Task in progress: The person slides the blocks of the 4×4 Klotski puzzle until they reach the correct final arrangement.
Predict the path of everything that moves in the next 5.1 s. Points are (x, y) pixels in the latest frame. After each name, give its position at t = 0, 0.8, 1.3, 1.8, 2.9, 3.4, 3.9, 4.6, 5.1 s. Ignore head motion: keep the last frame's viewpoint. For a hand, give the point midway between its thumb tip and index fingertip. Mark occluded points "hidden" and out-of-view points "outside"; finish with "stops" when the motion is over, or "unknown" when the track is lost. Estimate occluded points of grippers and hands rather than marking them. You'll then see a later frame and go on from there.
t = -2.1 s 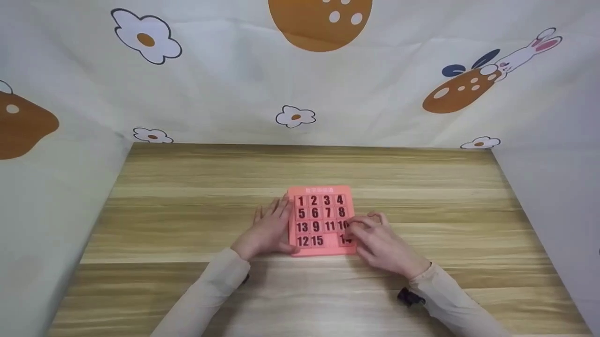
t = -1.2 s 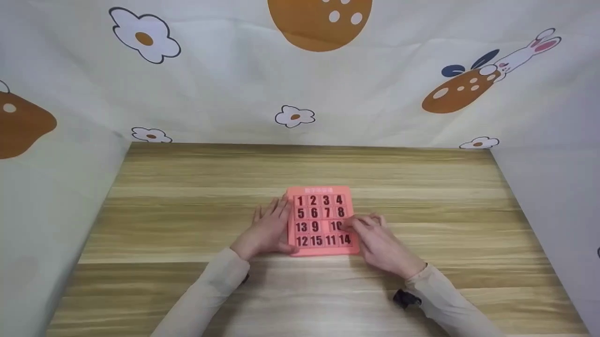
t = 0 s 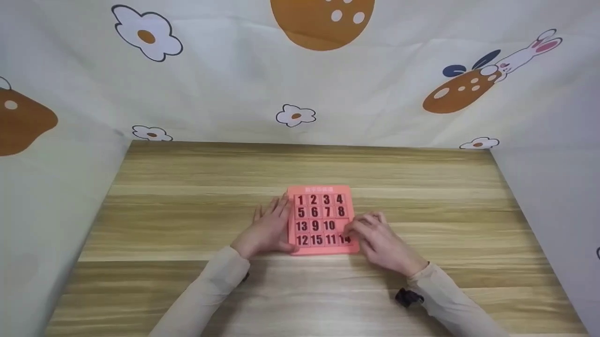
pink number 9 tile: (316, 226) (316, 226) (316, 226) (316, 226) (316, 226) (302, 225) stops
pink number 10 tile: (329, 226) (329, 226) (329, 226) (329, 226) (329, 226) (325, 226) (321, 226) (316, 226) (316, 226)
pink number 11 tile: (331, 240) (331, 240) (343, 239) hidden hidden hidden (344, 239) stops
pink number 13 tile: (302, 227) (302, 227) (302, 227) (302, 227) (302, 240) stops
pink number 14 tile: (345, 239) (343, 227) (336, 224) stops
pink number 15 tile: (317, 240) (317, 240) (317, 240) (326, 239) hidden hidden (331, 239) stops
right hand: (348, 239) (352, 236) (342, 243) (330, 244) (313, 246) (311, 238) (329, 235) (351, 233) (349, 245)

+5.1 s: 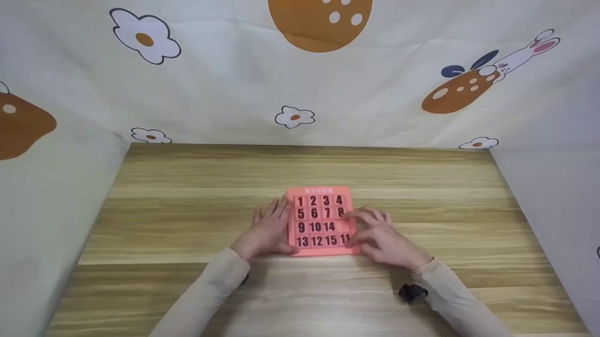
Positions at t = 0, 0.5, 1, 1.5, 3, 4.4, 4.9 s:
pink number 11 tile: (345, 240) (331, 227) stops
pink number 14 tile: (329, 227) (329, 227) (329, 227) (330, 231) (331, 240) stops
pink number 15 tile: (331, 241) (336, 240) (344, 241) stops
right hand: (349, 246) (342, 248) (337, 245) (336, 239) (344, 239) (347, 239) (350, 248)

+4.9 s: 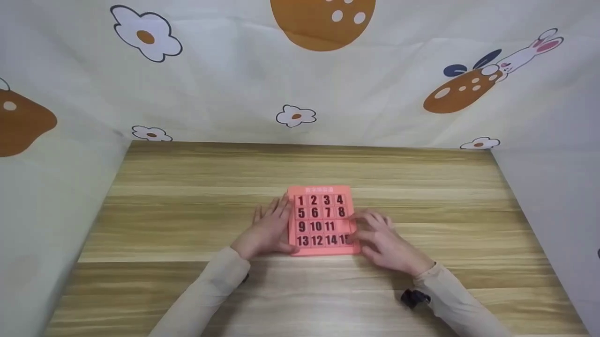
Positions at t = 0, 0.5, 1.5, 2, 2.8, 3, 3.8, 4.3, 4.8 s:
pink number 9 tile: (302, 227) (302, 227) (302, 227) (302, 227) (302, 227) (302, 227) (302, 227) (303, 241) (303, 241)
pink number 10 tile: (316, 227) (316, 227) (316, 227) (316, 227) (316, 227) (316, 227) (316, 227) (316, 226) (302, 227)
pink number 12 tile: (317, 241) (317, 241) (317, 241) (317, 241) (330, 240) (331, 240) hidden hidden (331, 240)
pink number 15 tile: (345, 240) (344, 239) (345, 240) (343, 225) stops
right hand: (351, 247) (350, 249) (351, 253) (340, 248) (332, 248) (332, 244) (308, 241) (316, 240) (327, 233)

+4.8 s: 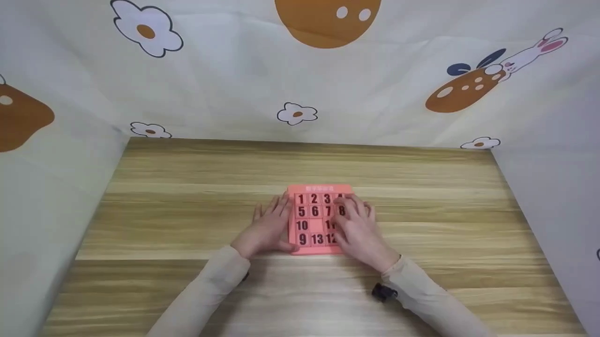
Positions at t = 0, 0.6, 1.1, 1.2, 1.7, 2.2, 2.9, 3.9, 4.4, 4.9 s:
pink number 11 tile: (330, 226) (327, 225) (316, 225) (316, 225) (316, 225) (316, 225) (316, 225) (316, 225) (316, 225) (322, 226)
pink number 12 tile: (331, 239) (331, 239) (331, 239) (331, 239) (330, 225) (330, 225) (330, 225) (330, 225) (344, 225) (344, 224)
pink number 15 tile: (343, 224) (343, 224) (343, 224) (343, 224) (343, 224) (343, 224) (343, 224) (345, 238) stops
right hand: (328, 232) (326, 231) (328, 235) (329, 239) (339, 239) (356, 235) (354, 237) (348, 239) (343, 232) (327, 237)

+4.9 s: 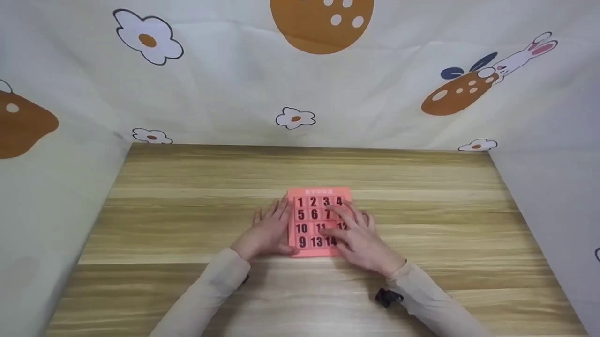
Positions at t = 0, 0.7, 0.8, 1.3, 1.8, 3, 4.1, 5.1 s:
pink number 9 tile: (303, 242) (303, 242) (303, 242) (302, 232) stops
pink number 10 tile: (302, 228) (315, 227) stops
pink number 14 tile: (331, 242) (331, 242) (331, 242) (331, 242) (331, 242) (331, 242) (317, 243) (316, 242)
right hand: (326, 239) (313, 241) (314, 240) (308, 246) (321, 235) (335, 244) (329, 248) unknown

